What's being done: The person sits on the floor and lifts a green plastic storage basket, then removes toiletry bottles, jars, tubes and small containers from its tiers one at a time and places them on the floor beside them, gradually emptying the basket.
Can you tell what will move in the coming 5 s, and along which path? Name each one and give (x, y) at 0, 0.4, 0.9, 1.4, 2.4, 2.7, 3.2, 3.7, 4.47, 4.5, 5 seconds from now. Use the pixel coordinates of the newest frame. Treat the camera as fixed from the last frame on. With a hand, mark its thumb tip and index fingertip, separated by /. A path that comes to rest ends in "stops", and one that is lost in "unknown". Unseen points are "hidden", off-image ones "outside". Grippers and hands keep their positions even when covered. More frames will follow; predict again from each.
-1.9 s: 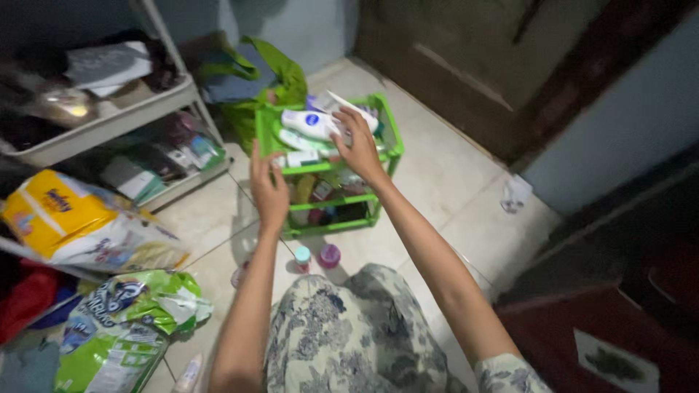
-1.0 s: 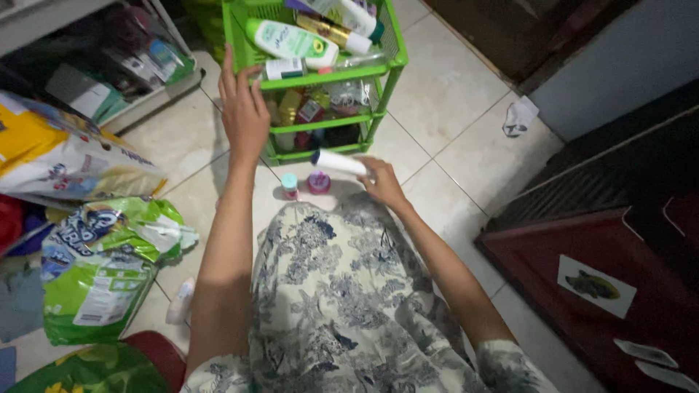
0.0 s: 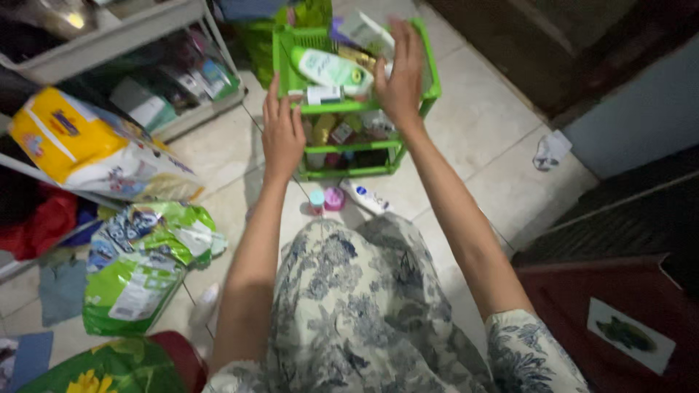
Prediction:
white tube with dark green cap: (371, 33) (390, 24) (353, 207) (359, 187) (369, 166) stops
purple spray bottle: (343, 31) (343, 31) (343, 31) (343, 31) (343, 31) (343, 31) (367, 18) (356, 149) (359, 186) (359, 187) (348, 192)
left hand: (297, 107)/(298, 97) (296, 102)/(298, 91) (297, 105)/(301, 96) (298, 101)/(300, 94) (299, 91)/(301, 84) (301, 92)/(303, 85) (302, 91)/(305, 84) (310, 123)/(291, 96) (367, 184)/(349, 177) (366, 183)/(350, 177) (314, 117)/(308, 101)
right hand: (381, 59)/(394, 20) (386, 44)/(402, 21) (365, 211)/(356, 195) (370, 188)/(373, 173) (365, 38)/outside (361, 37)/outside (372, 42)/(392, 7) (362, 130)/(368, 114) (373, 184)/(370, 171) (374, 183)/(370, 171) (348, 94)/(347, 75)

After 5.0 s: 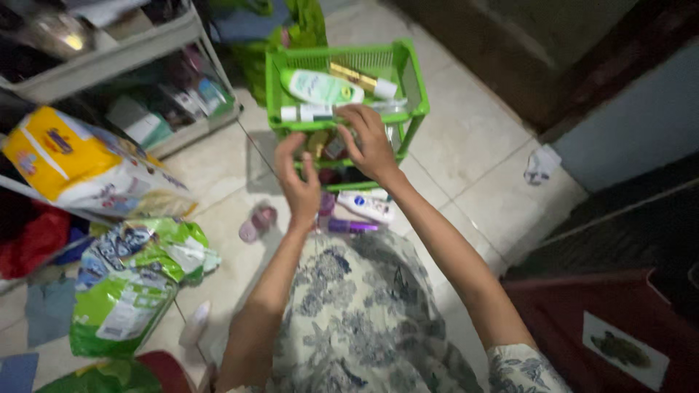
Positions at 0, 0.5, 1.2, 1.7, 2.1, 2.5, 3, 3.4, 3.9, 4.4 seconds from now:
small clear bottle with white cap: (308, 114) (299, 101) (272, 236) (275, 219) (272, 225) stops
pink baby shoe: (258, 224) (258, 224) (258, 224) (258, 224) (239, 214) (203, 280) (184, 322) stops
small pale pink bottle: (196, 324) (196, 324) (196, 324) (196, 324) (196, 324) (196, 324) (155, 333) (166, 304) (344, 211) (326, 201)
left hand: (306, 155)/(300, 138) (287, 133)/(270, 105) (285, 229)/(273, 214) (283, 213)/(270, 202) (253, 232)/(241, 203) (229, 285)/(211, 270) (171, 325)/(144, 324) (194, 306)/(162, 308) (315, 237)/(300, 219) (322, 237)/(311, 218)
right hand: (341, 132)/(340, 113) (286, 106)/(303, 84) (285, 244)/(274, 225) (279, 236)/(276, 213) (279, 233)/(275, 225) (279, 234)/(274, 228) (277, 235)/(274, 231) (283, 246)/(280, 231) (341, 214)/(350, 199) (322, 211)/(327, 184)

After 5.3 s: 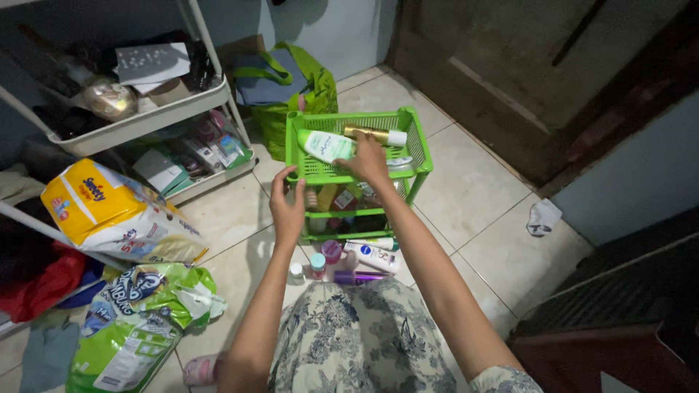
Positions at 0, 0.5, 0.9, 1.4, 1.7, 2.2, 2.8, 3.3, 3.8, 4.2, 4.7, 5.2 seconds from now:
white and green Marina lotion bottle: (329, 146) (388, 206) (384, 274) (361, 279) (360, 284) stops
clear bottle with coral pink cap: (398, 163) (398, 163) (398, 163) (398, 163) (398, 163) (398, 163) (367, 175) (362, 176) (416, 174) (374, 257) (363, 279) (365, 283)
right hand: (335, 164)/(354, 131) (383, 227)/(402, 212) (394, 286)/(399, 269) (372, 275)/(370, 257) (349, 240)/(348, 227) (370, 162)/(375, 158) (374, 165)/(380, 150) (359, 174)/(374, 160) (390, 173)/(417, 156) (373, 273)/(370, 247) (369, 286)/(363, 270) (372, 286)/(367, 265)

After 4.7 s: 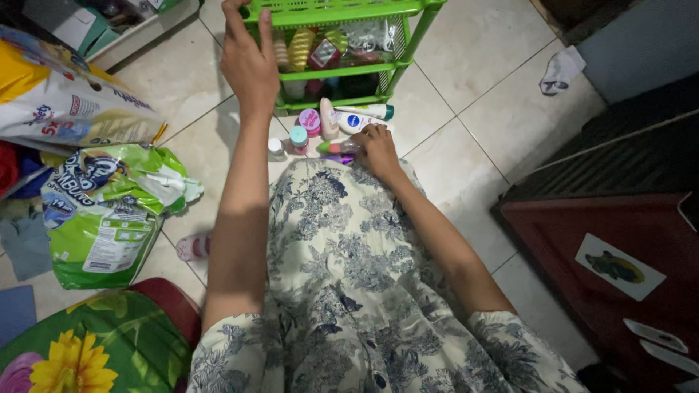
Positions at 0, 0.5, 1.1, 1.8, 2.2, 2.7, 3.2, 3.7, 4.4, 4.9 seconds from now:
gold bottle with white cap: outside outside outside outside outside outside (387, 94) (354, 145) (349, 136) (352, 133)
right hand: (355, 154)/(349, 136) (359, 153)/(354, 131) (368, 13)/outside outside outside outside (399, 76)/(380, 86) (365, 142)/(356, 127) (359, 146)/(356, 114) (348, 61)/(356, 48)

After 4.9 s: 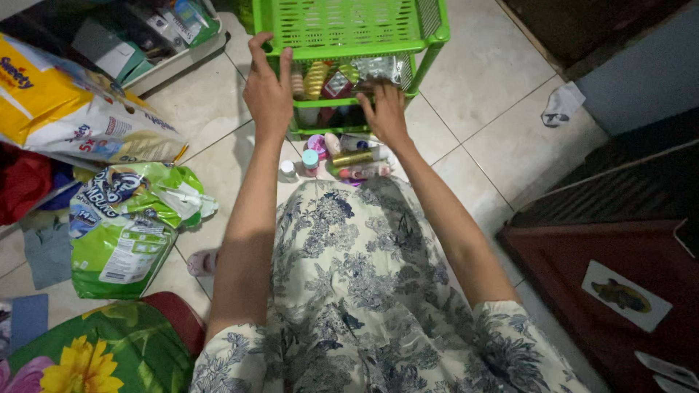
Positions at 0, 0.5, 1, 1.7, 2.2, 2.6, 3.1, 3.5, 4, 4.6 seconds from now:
gold bottle with white cap: (358, 157) (358, 157) (347, 162) (331, 162) stops
reddish brown lip gloss tube: hidden hidden hidden hidden (364, 78) (365, 81) (360, 159) (356, 155) (362, 152) (362, 152)
red bottle with yellow cap: (339, 82) (339, 82) (339, 82) (339, 82) (339, 82) (339, 82) (339, 82) (339, 82) (330, 78) (364, 117)
left hand: (287, 47)/(265, 32) (287, 50)/(265, 36) (285, 54)/(264, 37) (307, 111)/(276, 98) (410, 213)/(432, 221) (429, 346)/(499, 337) (355, 155)/(351, 138) (351, 166)/(346, 143) (349, 169)/(339, 145) (346, 166)/(335, 146)
right hand: (355, 92)/(363, 80) (358, 93)/(358, 77) (354, 158)/(355, 154) (348, 128)/(350, 115) (338, 89)/(351, 81) (355, 94)/(361, 85) (358, 167)/(360, 150) (358, 157)/(354, 141) (312, 66)/(335, 35) (362, 108)/(377, 93)

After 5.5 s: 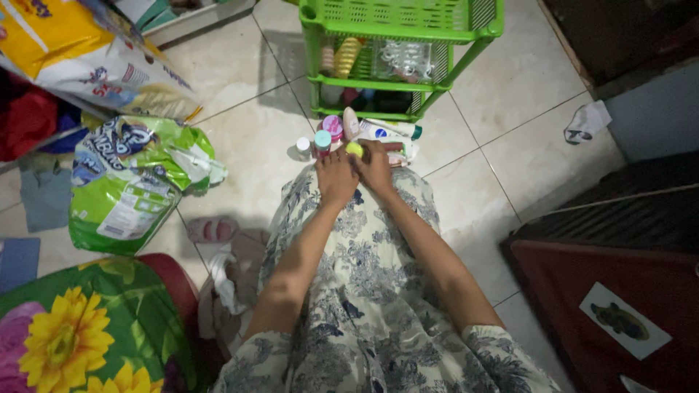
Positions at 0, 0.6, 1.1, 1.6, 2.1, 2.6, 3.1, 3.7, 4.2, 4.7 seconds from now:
clear plastic packet with white contents: (403, 59) (391, 51) (401, 52) (400, 109) (325, 160) (267, 155) (271, 162) stops
small pink lip balm tube: hidden hidden hidden (404, 74) (404, 74) (404, 74) (404, 74) (406, 70) (386, 135) hidden
left hand: (355, 172)/(342, 143) (361, 152)/(347, 126) (360, 150)/(356, 137) (365, 169)/(348, 144) (347, 186)/(303, 131) (294, 160)/(243, 129) (318, 108)/(293, 85) (350, 116)/(344, 69) (351, 123)/(346, 73) (347, 123)/(347, 71)
right hand: (351, 151)/(358, 135) (360, 50)/(412, 10) (377, 77)/(377, 62) (422, 126)/(426, 121) (344, 156)/(345, 151) (359, 153)/(355, 148) (395, 107)/(394, 99) (382, 70)/(387, 64) (380, 136)/(376, 126) (399, 95)/(400, 81)

